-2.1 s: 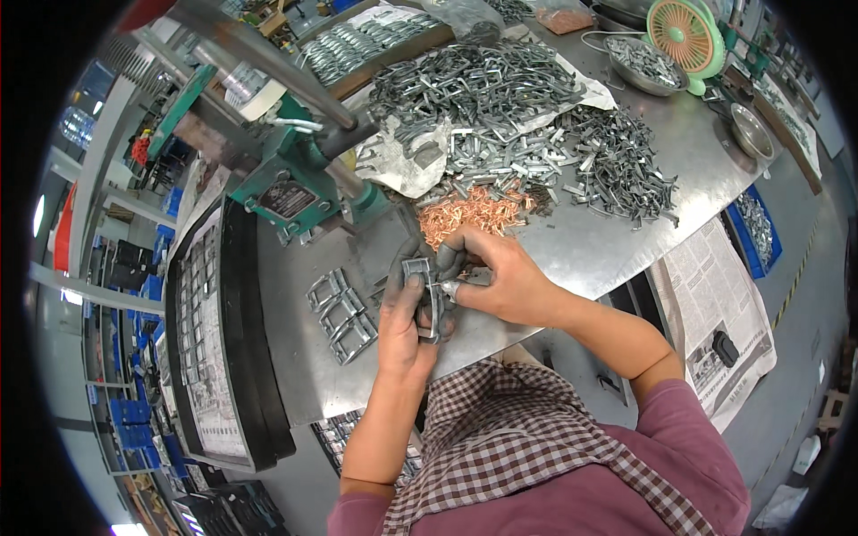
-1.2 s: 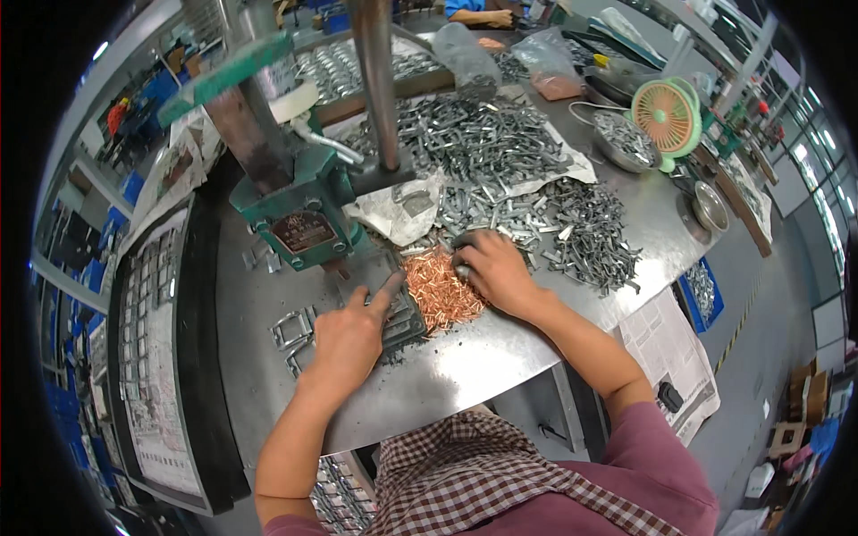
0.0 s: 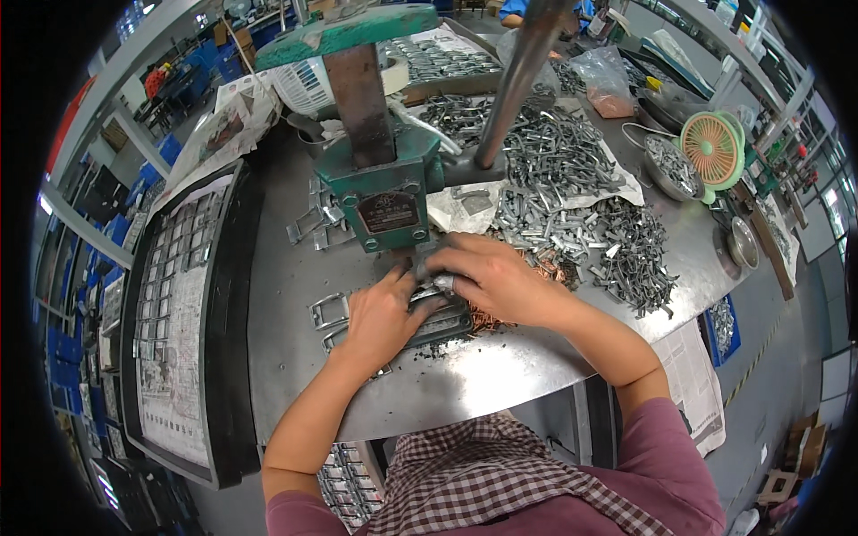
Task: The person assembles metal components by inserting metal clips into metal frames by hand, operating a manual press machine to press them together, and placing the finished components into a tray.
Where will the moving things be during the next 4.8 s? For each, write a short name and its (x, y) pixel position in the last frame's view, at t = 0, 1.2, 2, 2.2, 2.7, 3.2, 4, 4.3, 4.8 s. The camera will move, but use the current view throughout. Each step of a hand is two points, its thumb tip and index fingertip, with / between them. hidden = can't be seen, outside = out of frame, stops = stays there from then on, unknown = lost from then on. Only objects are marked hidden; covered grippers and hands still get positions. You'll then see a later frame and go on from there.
press lever with red ball knob: (523, 67) (523, 67) (523, 67) (523, 67) (569, 79) (500, 323) (512, 85) stops
metal buckle frame: (429, 291) (427, 287) (422, 277) (409, 279) (412, 271) (409, 275) (385, 316) (402, 318) (441, 347)
left hand: (437, 305)/(414, 279) (433, 302)/(415, 284) (424, 288)/(404, 268) (414, 287)/(398, 267) (419, 275)/(404, 259) (417, 280)/(396, 263) (364, 293)/(375, 289) (376, 319)/(400, 297) (432, 342)/(446, 319)
right hand: (457, 284)/(440, 266) (449, 284)/(429, 270) (465, 271)/(450, 235) (524, 248)/(527, 180) unknown

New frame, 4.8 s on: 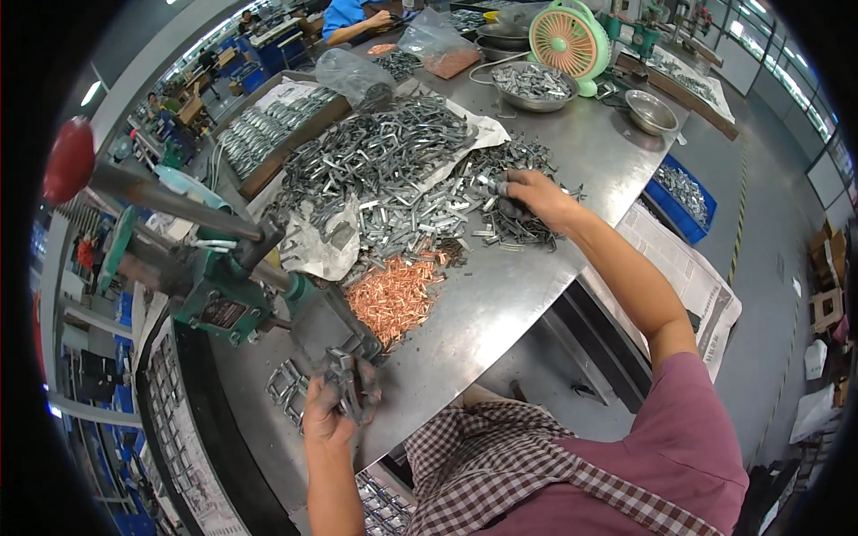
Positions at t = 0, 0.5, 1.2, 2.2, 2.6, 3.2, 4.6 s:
metal buckle frame: (347, 382) (369, 372) (352, 378) (347, 386) (346, 394) (305, 411) hidden
bunch of assembled metal buckles: (292, 391) (292, 391) (292, 391) (292, 391) (292, 391) (295, 393) outside
left hand: (330, 383)/(347, 356) (387, 375)/(369, 354) (372, 390)/(339, 371) (362, 396)/(334, 384) (353, 398)/(335, 396) (276, 379)/(294, 383) outside
right hand: (502, 192)/(494, 194) (474, 225)/(465, 222) (384, 377)/(366, 368) (384, 381)/(364, 377) (376, 389)/(357, 379) (346, 387)/(320, 362) outside

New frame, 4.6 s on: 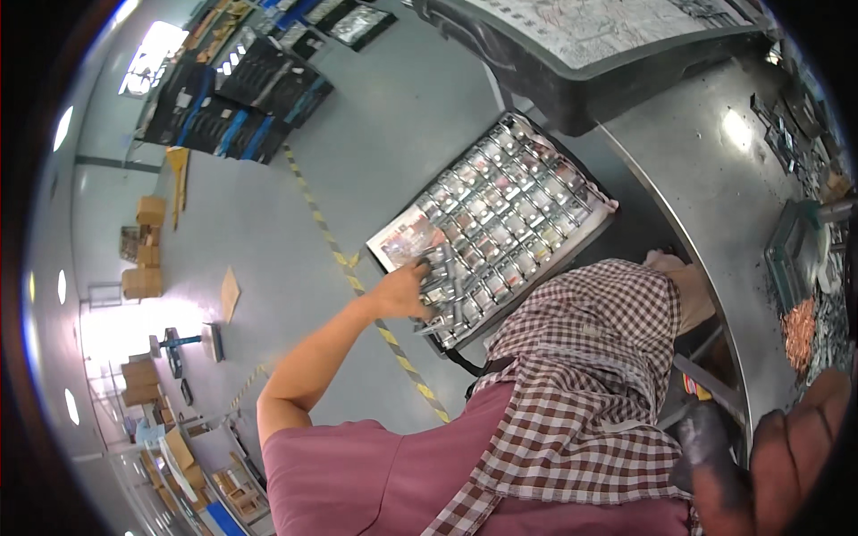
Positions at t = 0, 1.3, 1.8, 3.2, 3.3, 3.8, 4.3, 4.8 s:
row of bare metal frames: hidden outside outside (776, 172) (781, 186) stops
metal buckle frame: hidden hidden hidden hidden (761, 135) (724, 87) (773, 231) (783, 337)
left hand: (432, 318)/(428, 276) outside outside (737, 165)/(756, 152) (747, 135)/(760, 121) (723, 77)/(720, 87) (775, 226)/(770, 222) (780, 352)/(778, 335)
right hand: (744, 446)/(751, 448) (715, 316)/(722, 304) (746, 385)/(756, 374) (734, 358)/(748, 349) (731, 363)/(745, 353) (773, 403)/(784, 391) (781, 367)/(790, 360) (785, 351)/(782, 342)

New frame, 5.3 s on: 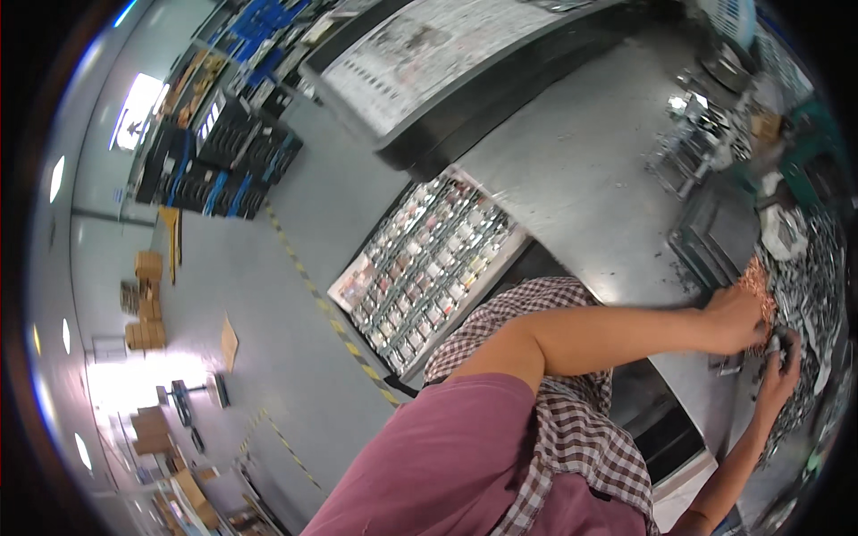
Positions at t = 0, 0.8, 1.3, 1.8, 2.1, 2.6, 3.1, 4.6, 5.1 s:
metal buckle frame: (731, 355) (710, 344) (719, 354) (714, 249) (716, 306) (710, 348) (713, 351) (704, 320) (697, 308)
left hand: (754, 335)/(744, 324) (709, 334)/(719, 331) (717, 337)/(722, 336) (715, 232)/(715, 231) (711, 279)/(713, 288) (709, 310)/(709, 328) (725, 338)/(718, 335) (696, 321)/(709, 303) (688, 316)/(713, 280)
right hand: (774, 355)/(781, 334) (711, 367)/(722, 344) (768, 353)/(779, 338) (766, 360)/(781, 343) (725, 394)/(743, 374) (719, 380)/(743, 349) (709, 377)/(726, 345) (699, 399)/(731, 367) (691, 342)/(722, 302)

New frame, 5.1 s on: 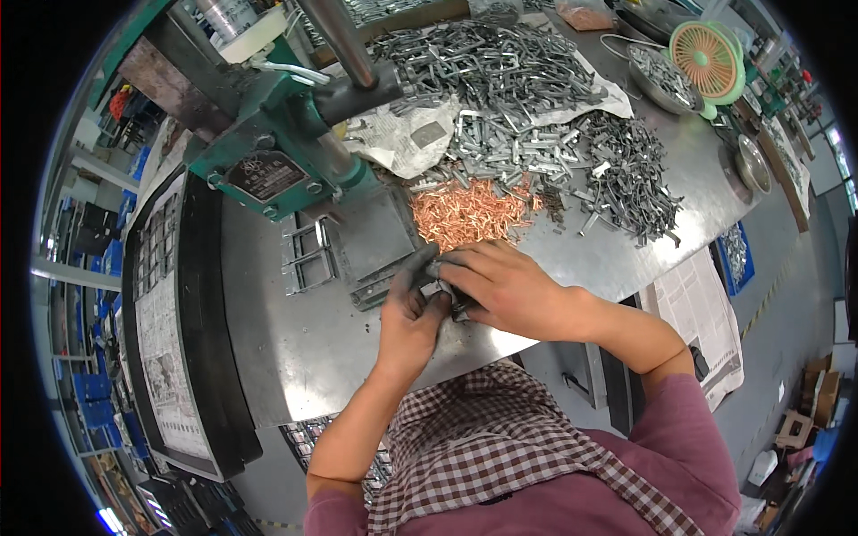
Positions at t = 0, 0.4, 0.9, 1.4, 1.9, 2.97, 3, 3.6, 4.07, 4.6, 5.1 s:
metal buckle frame: (442, 292) (446, 298) (434, 300) (471, 350) (383, 291) (383, 298) (383, 298) (376, 266) (371, 245) (366, 247) (367, 230)
left hand: (447, 302)/(432, 252) (447, 302)/(429, 252) (443, 308)/(415, 263) (460, 341)/(472, 329) (379, 267)/(380, 243) (375, 279)/(361, 243) (371, 278)/(354, 242) (366, 249)/(393, 197) (386, 254)/(361, 235) (374, 252)/(356, 237) (375, 243)/(355, 220)
right hand: (473, 310)/(443, 268) (476, 318)/(445, 280) (470, 306)/(437, 278) (491, 368)/(438, 325) (474, 220)/(464, 206) (422, 299)/(418, 278) (421, 295)/(416, 275) (462, 221)/(462, 204) (388, 240)/(381, 221) (386, 241)/(369, 231) (405, 198)/(387, 172)

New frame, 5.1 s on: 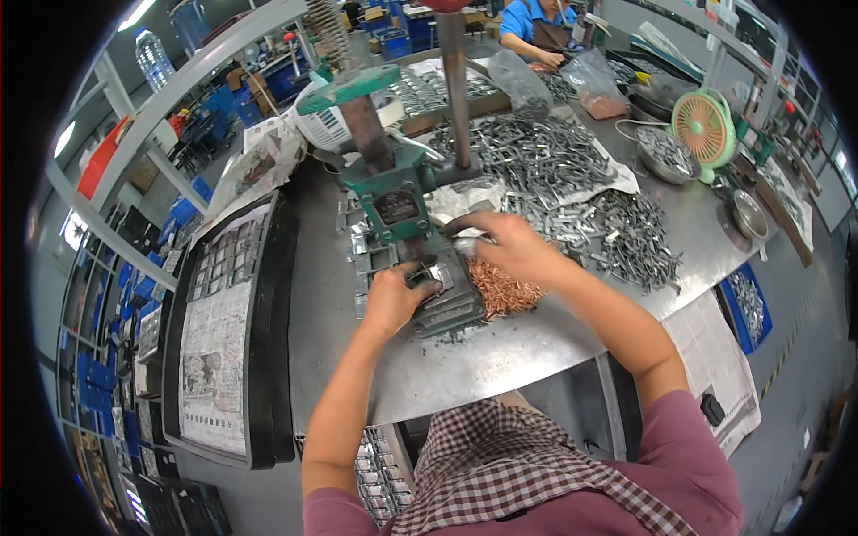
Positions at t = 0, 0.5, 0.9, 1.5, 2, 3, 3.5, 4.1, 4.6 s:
press lever with red ball knob: (454, 80) (486, 97) (535, 155) (484, 185) (437, 87) stops
metal buckle frame: (429, 276) (419, 272) (423, 264) (415, 275) (444, 310) (468, 311) (460, 324) (395, 357) (386, 361)
metal buckle frame: hidden hidden hidden hidden (382, 301) (382, 301) (382, 301) (382, 301) (364, 290)
left hand: (435, 286)/(419, 268) (428, 278)/(412, 265) (433, 274)/(423, 260) (423, 286)/(404, 266) (409, 301)/(438, 288) (485, 329)/(452, 306) (474, 329)/(455, 320) (358, 318)/(353, 304) (350, 300)/(351, 295)
right hand: (467, 247)/(455, 228) outside outside/(455, 66) (502, 321)/(481, 245) (608, 290)/(606, 284) (503, 323)/(490, 307) (485, 339)/(477, 315) (415, 360)/(409, 330) (561, 296)/(557, 281)

